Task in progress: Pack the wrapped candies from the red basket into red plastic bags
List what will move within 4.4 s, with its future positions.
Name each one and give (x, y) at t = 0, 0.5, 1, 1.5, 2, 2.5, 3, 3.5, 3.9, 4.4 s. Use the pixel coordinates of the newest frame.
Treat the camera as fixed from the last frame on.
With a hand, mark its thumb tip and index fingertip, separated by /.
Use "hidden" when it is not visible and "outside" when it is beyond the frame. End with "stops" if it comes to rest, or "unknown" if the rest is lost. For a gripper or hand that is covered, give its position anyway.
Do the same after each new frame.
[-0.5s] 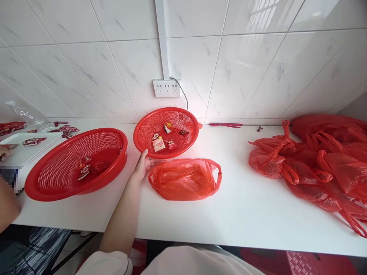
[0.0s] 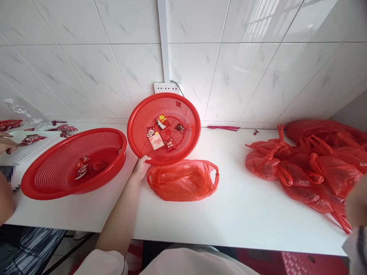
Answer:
red plastic basket: (164, 129) (175, 117) (179, 122) (169, 121) (171, 121) (171, 121) (176, 120) (173, 120) (184, 120) (168, 117)
flat beige snack packet: (157, 141) (157, 141) (167, 155) (182, 156) (183, 172) stops
yellow and white wrapped candy: (162, 121) (162, 121) (162, 121) (162, 121) (183, 152) (183, 161) (184, 171) (184, 171) hidden hidden
red and white patterned candy: (170, 144) (170, 144) (170, 144) (170, 144) (170, 144) (170, 144) (170, 144) (170, 144) (183, 148) (174, 145)
brown and white wrapped candy: (151, 133) (151, 133) (151, 133) (151, 133) (151, 133) (151, 133) (151, 133) (151, 133) (171, 153) (183, 170)
left hand: (152, 157)/(158, 151) (165, 156)/(169, 151) (170, 163)/(173, 158) (166, 160)/(169, 156) (168, 161)/(170, 156) (168, 161)/(172, 156) (170, 162)/(173, 157) (169, 161)/(172, 156) (170, 164)/(171, 163) (165, 160)/(168, 154)

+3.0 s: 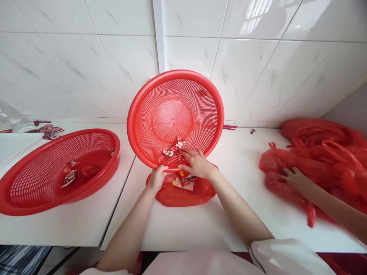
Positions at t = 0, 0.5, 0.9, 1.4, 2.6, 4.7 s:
red plastic basket: (175, 121) (171, 120) (183, 121) (166, 118) (175, 110) (71, 163)
red and white patterned candy: (179, 144) (179, 144) (185, 153) (173, 150) (184, 174) hidden
brown and white wrapped candy: (168, 153) (168, 153) (170, 159) (182, 175) hidden hidden
left hand: (168, 166)/(171, 160) (167, 165)/(170, 159) (168, 168)/(169, 166) (162, 164)/(165, 157) (148, 169)/(149, 156) unknown
right hand: (181, 165)/(179, 151) (183, 159)/(177, 157) (174, 172)/(168, 159) (180, 160)/(176, 159) (210, 144)/(210, 136) (151, 182)/(146, 174)

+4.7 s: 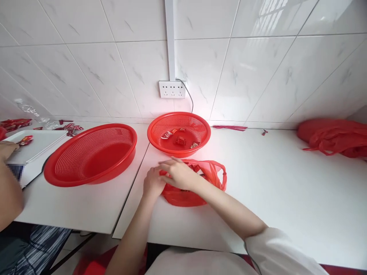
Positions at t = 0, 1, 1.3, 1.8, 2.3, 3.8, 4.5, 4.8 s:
red plastic bag: (192, 186) (204, 177) (198, 190) (185, 184) (209, 186) (196, 183) (232, 186) (333, 178)
right hand: (160, 177)/(155, 169) (237, 140)/(235, 137) (215, 157)/(204, 151) (207, 181)/(199, 183) (209, 157)/(198, 151) (219, 164)/(218, 156) (258, 171)/(265, 183) (328, 159)/(323, 160)

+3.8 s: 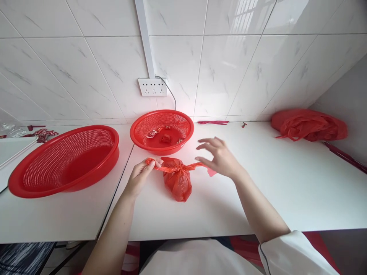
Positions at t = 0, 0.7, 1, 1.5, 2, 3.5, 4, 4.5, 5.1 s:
red plastic bag: (177, 179) (212, 178) (293, 161) (293, 161) (293, 161) (293, 161) (293, 161) (306, 154) (304, 146)
bundle of red plastic bags: (309, 125) (309, 125) (309, 125) (309, 125) (287, 117) hidden (213, 132) stops
red plastic bag: hidden hidden hidden hidden hidden (223, 135) (218, 182) (182, 175) (190, 178)
left hand: (155, 162)/(161, 166) (172, 165)/(175, 160) (177, 169)/(180, 169) (182, 174)/(185, 163) (182, 170)/(184, 160) unknown
right hand: (197, 158)/(197, 151) (232, 161)/(239, 171) (287, 145)/(285, 146) (276, 132)/(278, 132) (230, 136)/(228, 135) (248, 123)/(243, 129) (237, 156)/(231, 150) (273, 150)/(278, 149) (205, 166)/(204, 168)

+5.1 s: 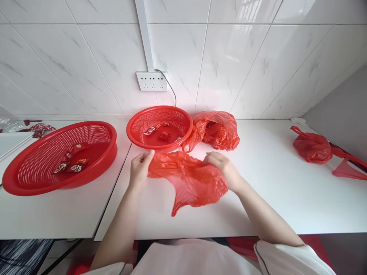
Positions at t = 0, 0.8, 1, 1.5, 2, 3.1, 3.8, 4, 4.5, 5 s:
red plastic basket: (159, 128) (159, 128) (159, 128) (159, 128) (159, 128) (160, 129) (150, 117) (159, 115) (163, 120) (167, 119)
red plastic bag: (189, 180) (176, 168) (178, 170) (182, 170) (179, 177) (175, 188) (170, 188) stops
dark red wrapped candy: (178, 139) (178, 139) (178, 139) (178, 139) (178, 139) (178, 139) (178, 139) (178, 139) (182, 153) (177, 183)
left hand: (153, 152)/(146, 164) (165, 168)/(157, 167) (170, 176)/(160, 171) (153, 176)/(149, 158) (155, 183)/(162, 176) (147, 144)/(154, 151) (152, 155)/(155, 152) (156, 157)/(159, 154) (157, 158)/(158, 156) (158, 159)/(158, 158)
right hand: (205, 167)/(204, 169) (172, 198)/(165, 175) (169, 199)/(162, 181) (202, 167)/(200, 158) (206, 175)/(206, 178) (186, 162)/(180, 156) (182, 164)/(176, 162) (175, 158)/(172, 146) (183, 157)/(176, 155) (178, 152)/(176, 151)

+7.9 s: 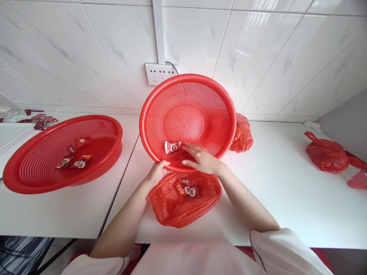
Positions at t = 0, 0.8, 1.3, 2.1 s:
red plastic basket: (188, 123) (182, 123) (185, 122) (180, 118)
gold, white and red snack packet: (185, 151) (190, 147) (182, 193) (182, 193)
white and red wrapped candy: (173, 147) (173, 147) (173, 147) (186, 151)
left hand: (171, 163)/(178, 158) (168, 161)/(176, 157) (170, 163)/(176, 157) (167, 160)/(169, 160)
right hand: (184, 164)/(181, 148) (192, 145)/(188, 148) (187, 153)/(186, 156) (187, 154)/(183, 147)

